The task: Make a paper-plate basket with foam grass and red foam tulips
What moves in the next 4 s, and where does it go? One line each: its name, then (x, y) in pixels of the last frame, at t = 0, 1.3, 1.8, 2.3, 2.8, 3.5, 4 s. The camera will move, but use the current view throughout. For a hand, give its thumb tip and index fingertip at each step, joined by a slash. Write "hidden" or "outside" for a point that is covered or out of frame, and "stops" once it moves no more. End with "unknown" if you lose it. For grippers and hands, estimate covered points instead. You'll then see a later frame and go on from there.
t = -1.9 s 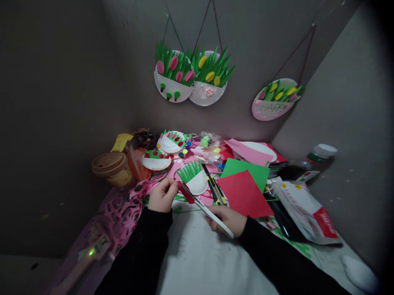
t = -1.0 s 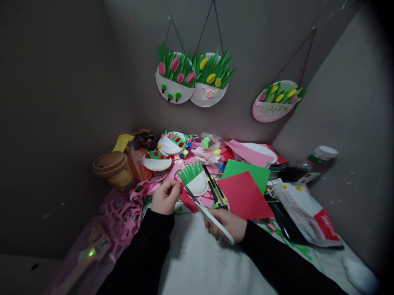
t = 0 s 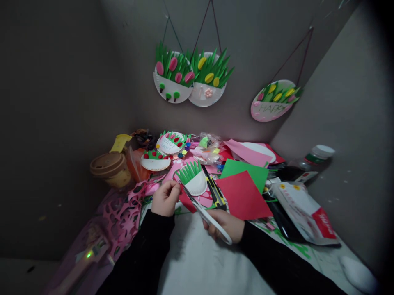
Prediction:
left hand: (180, 184)/(180, 192) (176, 181)/(175, 183) (182, 183)/(175, 183) (183, 184)/(180, 187) (183, 185)/(180, 187) (183, 185)/(180, 187) (176, 181)/(174, 179)
right hand: (215, 234)/(207, 229) (213, 231)/(208, 227) (214, 235)/(206, 227) (212, 234)/(205, 229) (212, 234)/(205, 229) (212, 233)/(207, 229) (204, 219)/(209, 217)

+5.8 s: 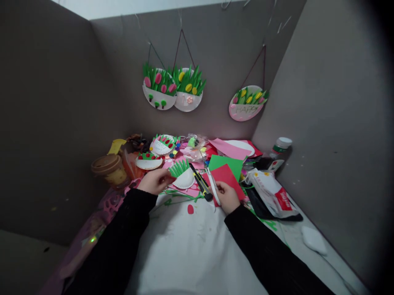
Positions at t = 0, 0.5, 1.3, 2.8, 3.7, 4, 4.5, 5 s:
white-handled scissors: (212, 184) (213, 181) (196, 200) stops
red foam strip: hidden (192, 189) (152, 169) (165, 178) (163, 175) (162, 173) stops
right hand: (209, 188)/(210, 185) (203, 194)/(206, 189) (196, 219)/(197, 210) (190, 212)/(195, 212) stops

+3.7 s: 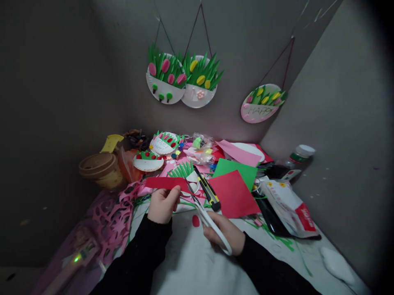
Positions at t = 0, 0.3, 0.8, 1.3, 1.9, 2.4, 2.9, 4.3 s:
red foam strip: (167, 184) (166, 180) (166, 178) (168, 178) (169, 176) (171, 175) (173, 175) (178, 176)
left hand: (180, 185)/(179, 202) (178, 184)/(177, 197) (177, 184)/(171, 196) (178, 185)/(173, 195) (178, 185)/(177, 191) (178, 185)/(177, 193) stops
right hand: (202, 231)/(205, 228) (201, 231)/(205, 229) (200, 233)/(205, 229) (200, 234)/(206, 229) (200, 236)/(206, 230) (203, 237)/(208, 230) (207, 237)/(211, 231) (207, 238)/(211, 231)

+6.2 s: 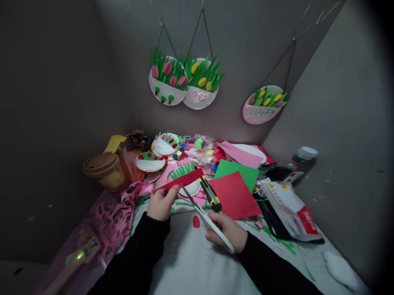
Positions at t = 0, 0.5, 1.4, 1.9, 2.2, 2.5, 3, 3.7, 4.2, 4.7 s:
red foam strip: (185, 179) (188, 182) (190, 188) (189, 189) (190, 187) (190, 189) (193, 193) (191, 196) (189, 195) (184, 193)

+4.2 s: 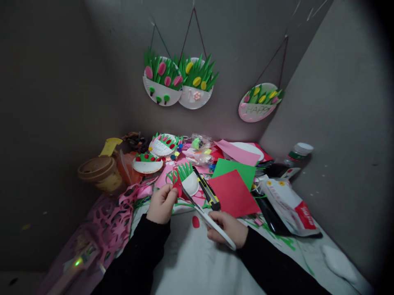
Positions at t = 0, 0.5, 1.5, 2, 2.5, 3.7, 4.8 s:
white-handled scissors: (206, 217) (207, 217) (207, 218) (207, 218) (207, 218) (215, 211) (214, 210)
red foam strip: (186, 196) (181, 194) (181, 194) (181, 194) (181, 194) (181, 194) (179, 186)
red foam oval: (177, 188) (178, 189) (178, 190) (177, 190) (178, 190) (194, 227) (193, 228)
left hand: (177, 188)/(175, 199) (176, 188)/(175, 199) (177, 189)/(176, 198) (176, 189)/(175, 198) (176, 188)/(176, 197) (194, 220)/(193, 216) (179, 186)/(172, 184)
right hand: (209, 237)/(212, 230) (209, 238)/(212, 231) (209, 238)/(212, 231) (209, 239)/(212, 231) (208, 240)/(213, 232) (208, 222)/(212, 219) (209, 225)/(213, 222)

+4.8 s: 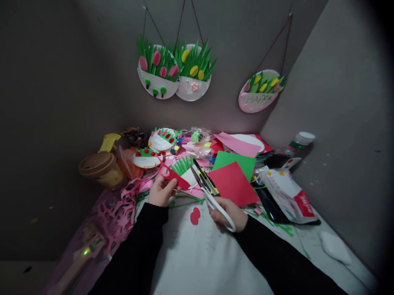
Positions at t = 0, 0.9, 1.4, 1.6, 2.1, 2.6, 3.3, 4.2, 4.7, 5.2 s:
white-handled scissors: (212, 202) (205, 206) (204, 205) (205, 206) (204, 206) (205, 205) (205, 203) (202, 217) (207, 203) (203, 209)
red foam strip: (176, 179) (176, 177) (179, 178) (180, 178) (181, 179) (180, 181) (178, 181) (171, 204) (167, 219) hidden
small red foam rectangle: hidden hidden hidden hidden hidden hidden (191, 173) (179, 185) (170, 176) (178, 185)
left hand: (177, 179)/(171, 178) (177, 180)/(169, 190) (181, 183)/(175, 192) (183, 183)/(177, 193) (183, 184)/(176, 192) (183, 185)/(177, 194) (186, 185)/(182, 193) (180, 184)/(181, 186) (173, 177)/(169, 177) (183, 183)/(177, 187)
right hand: (208, 215)/(212, 213) (203, 225)/(207, 218) (204, 224)/(205, 218) (204, 225)/(205, 217) (206, 225)/(205, 216) (206, 224)/(204, 215) (203, 219)/(208, 215) (201, 227)/(209, 221) (202, 218)/(208, 213) (205, 229)/(205, 220)

